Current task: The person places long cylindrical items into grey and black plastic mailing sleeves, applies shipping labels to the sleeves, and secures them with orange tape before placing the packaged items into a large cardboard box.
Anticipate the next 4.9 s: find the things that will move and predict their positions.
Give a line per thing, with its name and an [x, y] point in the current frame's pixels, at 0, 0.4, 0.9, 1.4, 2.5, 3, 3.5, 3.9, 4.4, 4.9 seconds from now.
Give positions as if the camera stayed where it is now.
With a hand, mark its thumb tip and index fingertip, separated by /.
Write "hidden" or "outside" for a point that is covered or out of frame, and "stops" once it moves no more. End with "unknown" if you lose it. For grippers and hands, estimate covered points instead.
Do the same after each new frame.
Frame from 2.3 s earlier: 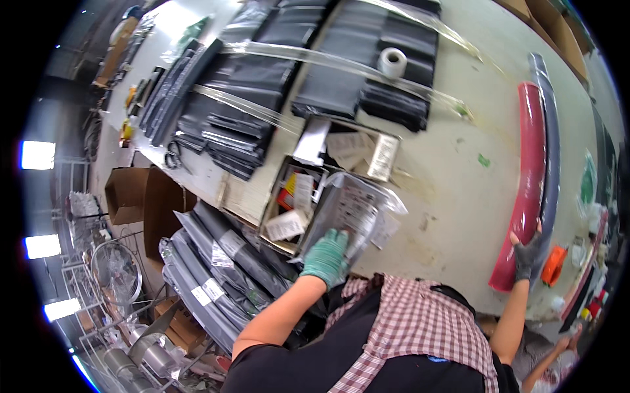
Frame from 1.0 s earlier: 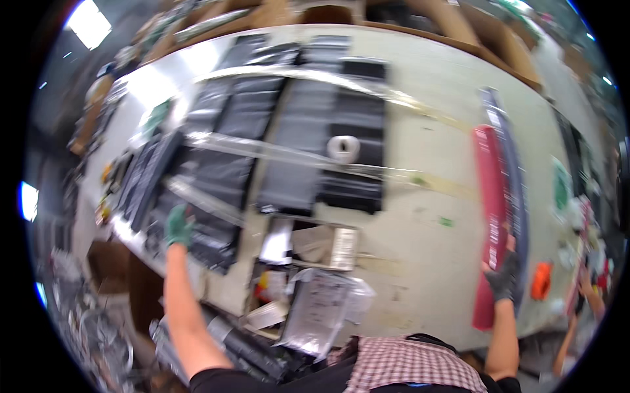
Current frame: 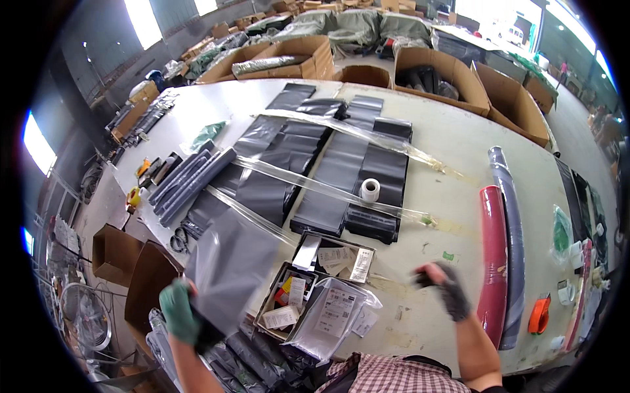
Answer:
red plastic-wrapped roll: [494, 263] [494, 263] [494, 263] [493, 313] [466, 321] [445, 305] hidden hidden hidden hidden
dark grey mailing sleeve: [226, 270] [254, 355] [454, 221] [454, 240] [455, 188] [460, 198] [465, 265] [465, 266] [465, 263] [462, 259]
left hand: [193, 293]/[192, 293] outside [418, 339]/[434, 324] [431, 307]/[443, 298] [445, 264]/[447, 247] [434, 266]/[432, 261] [418, 336]/[422, 330] [420, 341]/[411, 340] [322, 304]/[319, 302] [335, 246]/[336, 242]
right hand: [431, 270]/[417, 273] [276, 278]/[269, 281] [477, 197]/[487, 186] [495, 360]/[503, 328] [480, 355]/[484, 330] [466, 269]/[468, 269] [455, 353]/[452, 355] [467, 347]/[471, 340] [437, 358]/[438, 348] [435, 357]/[436, 349]

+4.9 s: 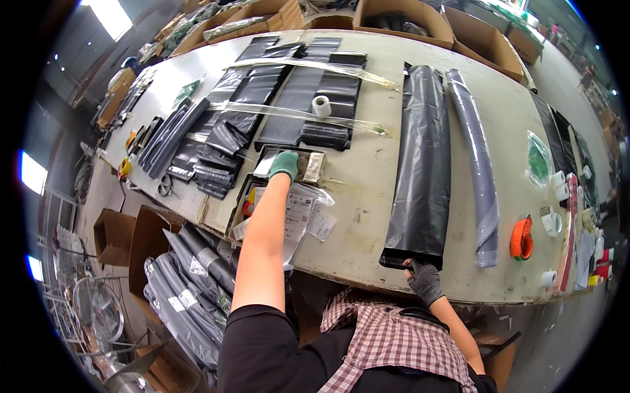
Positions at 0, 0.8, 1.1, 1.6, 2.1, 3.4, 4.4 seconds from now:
small white packet: hidden hidden hidden hidden hidden [411, 247] [403, 234]
left hand: [298, 162]/[299, 159] [290, 167]/[290, 162] [291, 170]/[293, 160] [293, 166]/[293, 162] [293, 167]/[295, 162] [407, 265]/[410, 259] [405, 243]/[410, 226]
right hand: [409, 272]/[409, 263] [399, 271]/[400, 261] [400, 269]/[401, 261] [401, 269]/[401, 261] [401, 270]/[402, 261] [414, 257]/[404, 262] [403, 242]/[404, 233]

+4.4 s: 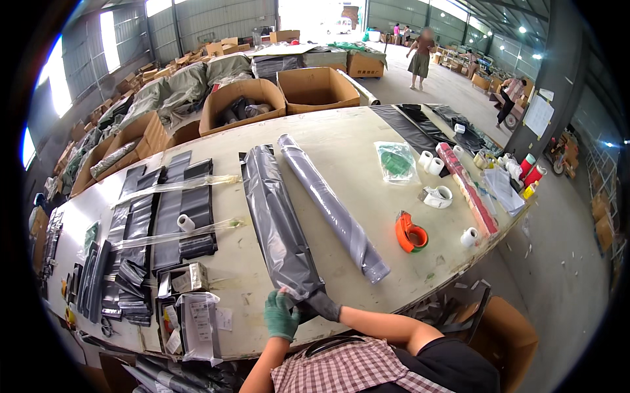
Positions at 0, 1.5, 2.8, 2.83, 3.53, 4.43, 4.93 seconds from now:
dark grey mailing sleeve: [279, 226] [294, 229] [297, 228] [296, 229] [293, 221] [292, 218] [293, 243]
left hand: [299, 300]/[291, 285] [338, 305]/[336, 303] [319, 264]/[320, 248] [320, 266]/[322, 249] [277, 286]/[284, 289] [297, 311]/[292, 298] [213, 312]/[209, 296]
right hand: [307, 299]/[305, 291] [333, 295]/[328, 302] [333, 297]/[323, 293] [332, 297]/[323, 293] [329, 251]/[330, 261] [301, 261]/[302, 227] [308, 291]/[311, 264]

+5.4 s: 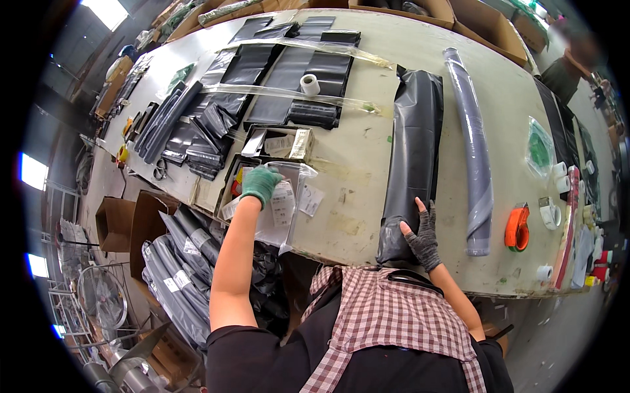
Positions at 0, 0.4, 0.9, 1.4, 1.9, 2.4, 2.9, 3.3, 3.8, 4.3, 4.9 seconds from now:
dark grey mailing sleeve: [413, 164] [413, 164] [413, 164] [413, 164] [413, 164] [413, 164] [413, 164] [413, 164] [412, 156] [397, 196] [409, 208]
white shipping label: [279, 196] [377, 212] [423, 188] [423, 186] [413, 227] [406, 197] [435, 141] [418, 150] [411, 147] [390, 202] [405, 207]
orange tape dispenser: [517, 228] [517, 228] [517, 228] [517, 228] [517, 228] [517, 228] [517, 228] [517, 228] [517, 228] [505, 223] [393, 305]
left hand: [275, 178]/[278, 178] [375, 190]/[378, 185] [392, 215]/[391, 216] [396, 216]/[395, 218] [402, 219]/[400, 222] [378, 221]/[375, 219] [280, 341]/[278, 341] [333, 264]/[327, 262] [408, 244]/[403, 202] [366, 296]/[344, 255] [361, 273]/[360, 269]
right hand: [401, 225]/[420, 199] [379, 224]/[383, 204] [430, 190]/[431, 186] [429, 187]/[432, 177] [409, 222]/[408, 212] [432, 204]/[429, 208] [446, 164]/[434, 155] [397, 160]/[399, 144] [418, 215]/[422, 203] [494, 236]/[497, 234] [410, 328]/[411, 313]

